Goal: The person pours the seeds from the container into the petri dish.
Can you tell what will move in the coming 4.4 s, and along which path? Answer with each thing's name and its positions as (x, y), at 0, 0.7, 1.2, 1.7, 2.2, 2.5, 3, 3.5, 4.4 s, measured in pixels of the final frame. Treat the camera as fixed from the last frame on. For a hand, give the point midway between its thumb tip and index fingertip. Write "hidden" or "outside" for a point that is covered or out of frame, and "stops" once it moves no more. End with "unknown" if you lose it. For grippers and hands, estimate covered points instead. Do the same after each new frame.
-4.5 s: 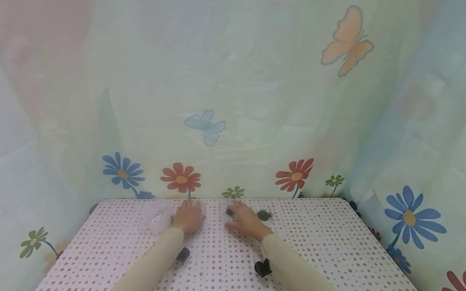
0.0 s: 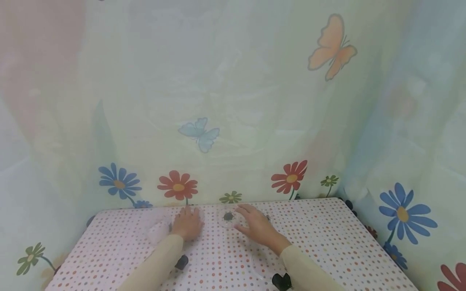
right hand: (245, 217) (253, 221) (257, 225) (261, 228) (265, 234) (266, 237) (269, 242) (269, 254) (269, 264)

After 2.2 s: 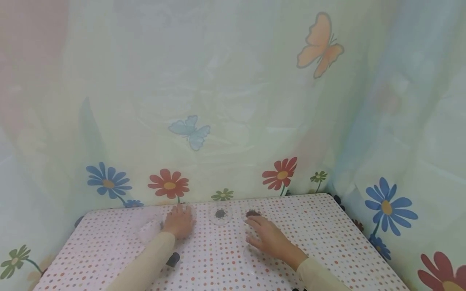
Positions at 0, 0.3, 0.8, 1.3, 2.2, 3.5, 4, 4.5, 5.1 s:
clear petri dish lid: (258, 259) (258, 259) (258, 259) (258, 259) (258, 257) (258, 246) (258, 240) (258, 237) (257, 234)
right hand: (256, 230) (258, 233) (261, 238) (260, 250) (260, 259) (261, 246) (263, 240) (262, 237) (262, 233)

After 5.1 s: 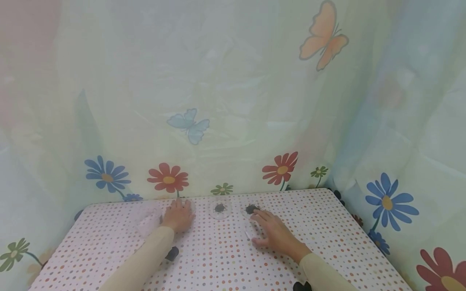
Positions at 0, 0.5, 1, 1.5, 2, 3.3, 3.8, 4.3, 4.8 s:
clear petri dish lid: (256, 229) (257, 227) (256, 225) (255, 223) (255, 221) (253, 213) (253, 211) stops
right hand: (261, 228) (261, 226) (261, 224) (261, 223) (260, 221) (258, 215) (257, 212) (256, 209) (255, 207)

